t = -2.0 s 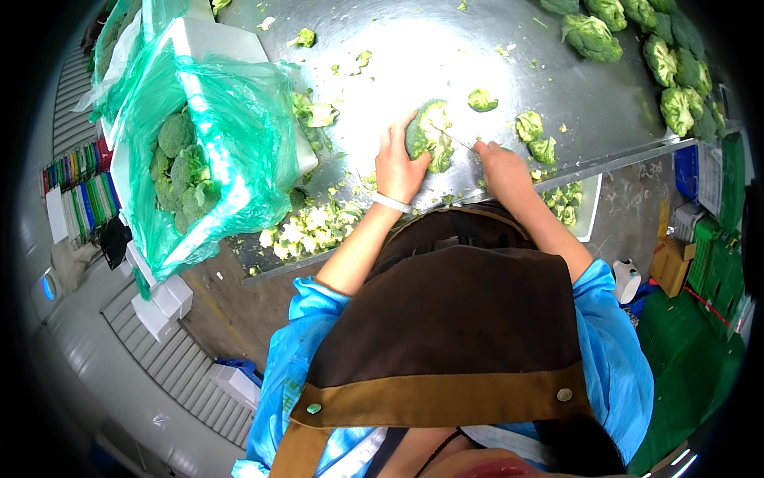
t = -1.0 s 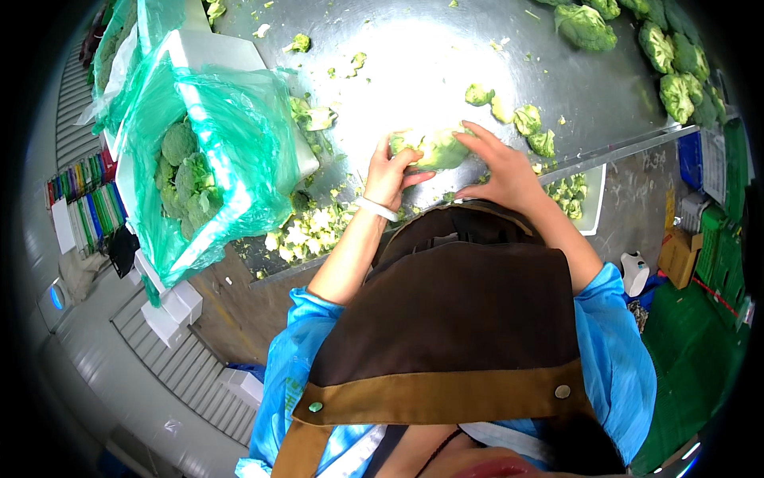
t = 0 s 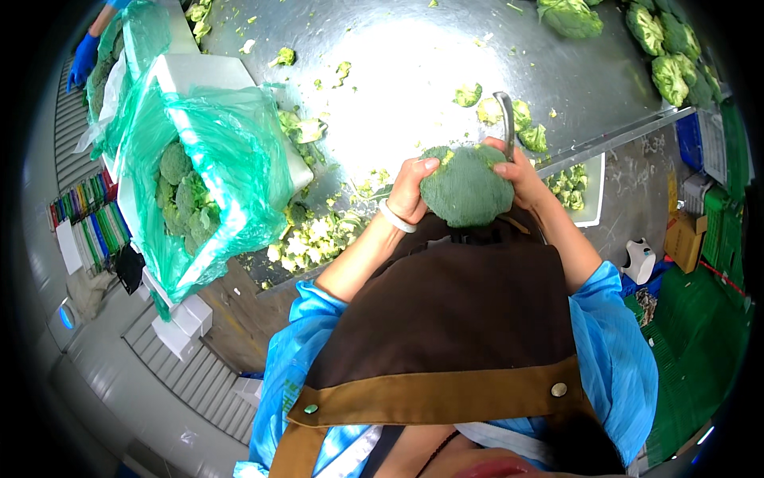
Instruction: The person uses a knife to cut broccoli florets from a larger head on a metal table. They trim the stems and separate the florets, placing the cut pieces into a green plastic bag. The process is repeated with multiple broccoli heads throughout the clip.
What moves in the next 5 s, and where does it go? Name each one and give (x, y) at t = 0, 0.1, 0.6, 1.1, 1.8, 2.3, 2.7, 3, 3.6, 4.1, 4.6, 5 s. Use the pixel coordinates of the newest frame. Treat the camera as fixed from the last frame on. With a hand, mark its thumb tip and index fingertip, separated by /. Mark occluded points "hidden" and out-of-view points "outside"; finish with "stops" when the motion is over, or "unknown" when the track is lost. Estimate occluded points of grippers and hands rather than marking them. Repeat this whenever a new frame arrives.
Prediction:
curved knife: (507, 125) (522, 135) (567, 121) (461, 156) (455, 172) (476, 148) (443, 109) (448, 112) (471, 114) (491, 117) (486, 138) (515, 111)
broccoli head: (467, 185) (470, 196) (501, 131) (405, 148) (419, 165) (385, 157) (424, 156) (423, 155) (454, 117) (438, 119) stops
left hand: (432, 160)/(452, 160) (431, 166)/(457, 165) (448, 102)/(460, 109) (408, 160)/(384, 118) (418, 181)/(406, 145) (383, 168)/(371, 135) (418, 173)/(414, 130) (416, 173)/(411, 129) (388, 154)/(384, 137) (393, 164)/(414, 152) (443, 176)/(444, 163) (472, 176)/(470, 156)
right hand: (491, 164)/(475, 154) (500, 186)/(482, 163) (523, 145)/(522, 115) (491, 155)/(473, 139) (488, 174)/(471, 170) (479, 174)/(472, 146) (421, 150)/(427, 124) (422, 142)/(428, 126) (445, 133)/(466, 93) (468, 134)/(457, 120) (469, 166)/(459, 149) (515, 143)/(517, 119)

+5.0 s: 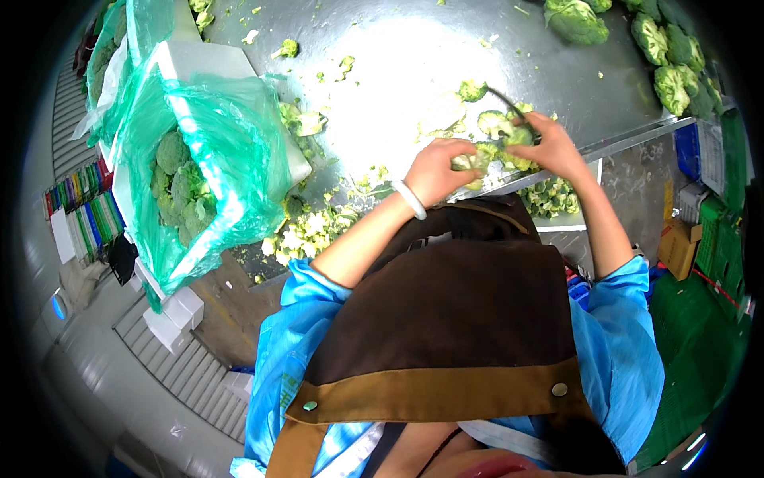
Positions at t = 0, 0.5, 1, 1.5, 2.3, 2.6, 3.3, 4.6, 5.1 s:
curved knife: (517, 112) (471, 125) (443, 131) (436, 134) (451, 101) (432, 130) (424, 127) (518, 88) (509, 147)
broccoli head: (442, 119) (442, 116) (417, 136) (416, 135) (419, 135) (396, 131) (409, 132) (415, 121) (439, 144)
left hand: (471, 174)/(470, 155) (440, 137)/(419, 122) (418, 149)/(398, 137) (417, 154)/(401, 144) (419, 158)/(400, 118) (403, 142)/(372, 124) (418, 150)/(388, 134) (406, 137)/(409, 109) (431, 151)/(437, 130)
right hand: (515, 144)/(518, 121) (479, 145)/(472, 132) (463, 153)/(455, 149) (456, 158)/(452, 158) (435, 153)/(434, 113) (445, 151)/(437, 140) (442, 154)/(438, 151) (499, 118)/(497, 109) (507, 176)/(507, 163)

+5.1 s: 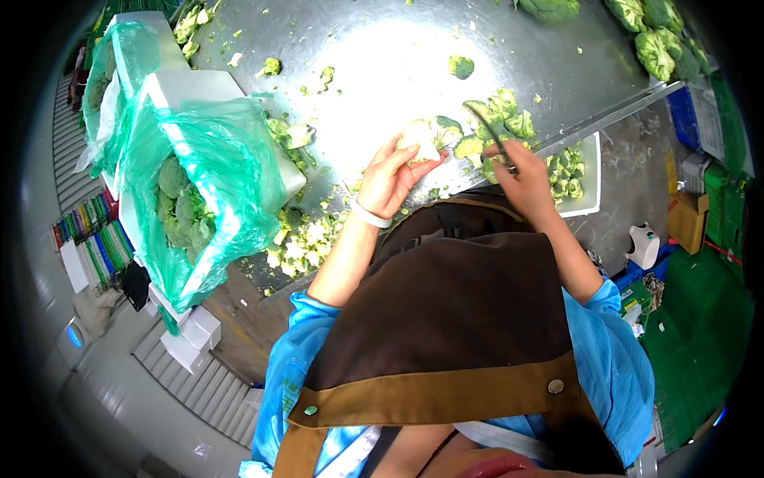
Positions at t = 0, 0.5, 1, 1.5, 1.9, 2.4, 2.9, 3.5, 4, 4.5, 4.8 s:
curved knife: (493, 135) (437, 150) (436, 151) (429, 147) (452, 136) (527, 128) (495, 107) (477, 97) (519, 108) (555, 121) (558, 119)
broccoli head: (420, 140) (389, 132) (391, 133) (395, 147) (416, 149) hidden hidden hidden hidden hidden hidden
bunch of cut broccoli florets: (495, 127) (495, 127) (495, 127) (495, 127) (495, 127) (482, 134) (468, 125) (475, 128) (577, 188) hidden hidden
round dark green floret: (461, 67) (461, 67) (461, 67) (461, 67) (461, 67) (461, 67) (461, 67) (461, 67) (461, 67) (467, 66) (480, 58)
left hand: (414, 148)/(420, 127) (399, 146)/(373, 116) (396, 150)/(379, 130) (404, 153)/(407, 152) (413, 147)/(419, 146) (444, 181)/(433, 106) (450, 164)/(450, 111) (448, 162)/(458, 105) (541, 217)/(580, 162) (460, 87)/(477, 67) (429, 8)/outside
right hand: (495, 164)/(493, 151) (467, 173)/(456, 159) (466, 172)/(458, 160) (451, 169)/(447, 161) (454, 173)/(449, 172) (518, 169)/(526, 110) (473, 148)/(481, 105) (476, 158)/(483, 102) (565, 221)/(592, 172) (542, 145)/(550, 129) (487, 98)/(498, 80)

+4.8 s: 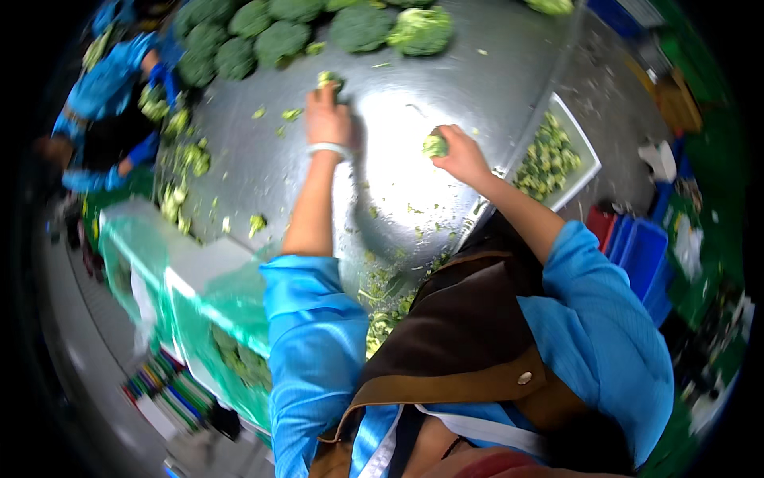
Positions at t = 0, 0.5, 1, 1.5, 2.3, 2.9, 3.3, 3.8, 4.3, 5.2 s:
curved knife: (501, 136) (503, 130) (557, 135) (435, 148) (406, 199) (408, 221) (396, 269) (378, 335) (366, 317) (344, 284)
leafy broccoli head: hidden hidden hidden (225, 340) (229, 353) (232, 393) (238, 398) (369, 355) (388, 369) (381, 313)
round dark green floret: (404, 132) (414, 108) hidden hidden hidden hidden hidden hidden hidden hidden
pale green floret: (434, 146) (492, 156) hidden hidden hidden hidden hidden hidden hidden hidden
small green floret: (330, 82) (424, 104) hidden hidden hidden hidden hidden hidden hidden hidden
left hand: (341, 109)/(338, 88) (412, 120)/(414, 98) (485, 177)/(469, 136) (238, 344)/(224, 348) (243, 357)/(216, 354) (230, 385)/(203, 394) (237, 417)/(230, 403) (344, 374)/(362, 343) (369, 387)/(376, 356) (338, 331)/(370, 302)
right hand: (435, 157)/(435, 134) (489, 173)/(490, 143) (548, 157)/(553, 157) (448, 178)/(449, 174) (423, 212)/(419, 204) (441, 221)/(428, 219) (433, 238)/(413, 240) (389, 307)/(371, 316) (393, 265)/(389, 264) (371, 296)/(351, 275)

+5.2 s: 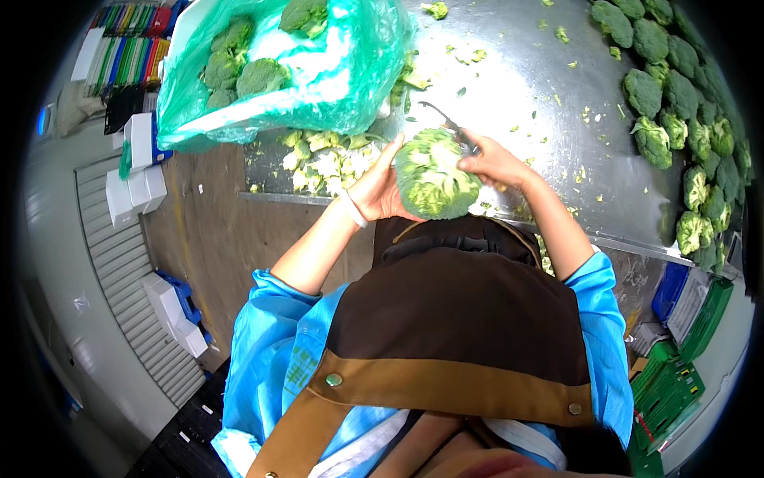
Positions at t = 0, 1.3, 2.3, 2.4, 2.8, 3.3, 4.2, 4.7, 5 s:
curved knife: (449, 122) (483, 140) (517, 149) (519, 147) (528, 163) (544, 106) (532, 116) (525, 122) (517, 137)
leafy broccoli head: (437, 174) (435, 167) (502, 123) (503, 123) (520, 131) (499, 127) (502, 126) (491, 127) (479, 137)
broad broccoli floret: hidden hidden hidden hidden hidden (533, 121) (571, 162) stops
left hand: (396, 135)/(436, 157) (436, 167)/(429, 135) (499, 137)/(490, 95) (498, 135)/(490, 93) (512, 150)/(513, 108) (483, 146)/(488, 102) (496, 141)/(484, 101) (480, 154)/(467, 118) (469, 166)/(461, 122)
right hand: (459, 156)/(453, 126) (486, 158)/(482, 137) (539, 177)/(539, 169) (542, 175)/(542, 167) (538, 185)/(538, 177) (526, 129)/(535, 118) (533, 183)/(532, 173) (517, 149)/(526, 131) (522, 181)/(522, 171)

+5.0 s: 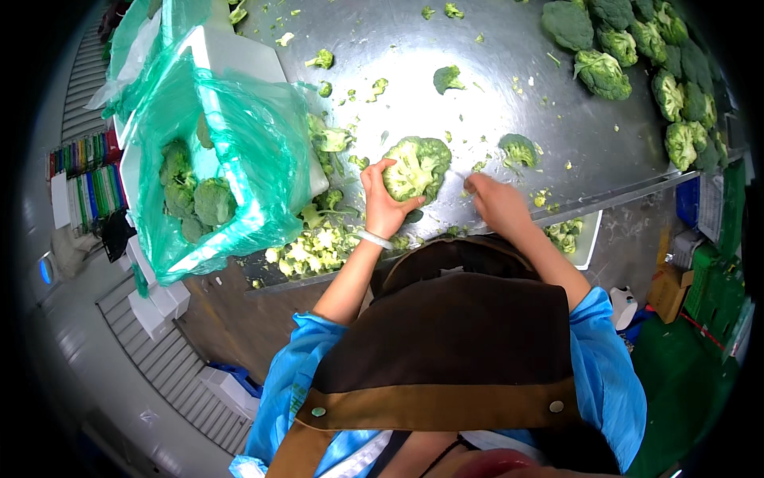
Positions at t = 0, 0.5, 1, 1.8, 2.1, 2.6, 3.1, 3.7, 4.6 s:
curved knife: (453, 151) (452, 179) (443, 175) (453, 122) (464, 163) (440, 174) (446, 165) (445, 138) (418, 182)
leafy broccoli head: (417, 168) (418, 170) (413, 164) (421, 165) (398, 167) (404, 168) (414, 163) (416, 188) (391, 222)
left hand: (420, 200)/(393, 164) (424, 201)/(395, 165) (416, 194)/(391, 152) (408, 200)/(372, 148) (394, 185)/(370, 150) (400, 173)/(390, 147) (401, 163)/(391, 139) (403, 192)/(398, 161) (369, 227)/(376, 215)
right hand: (476, 193)/(472, 183) (469, 201)/(471, 198) (460, 194)/(460, 189) (446, 182)/(439, 136) (456, 172)/(450, 152) (477, 183)/(463, 172) (460, 197)/(454, 186) (433, 174)/(445, 177) (430, 218)/(412, 185)

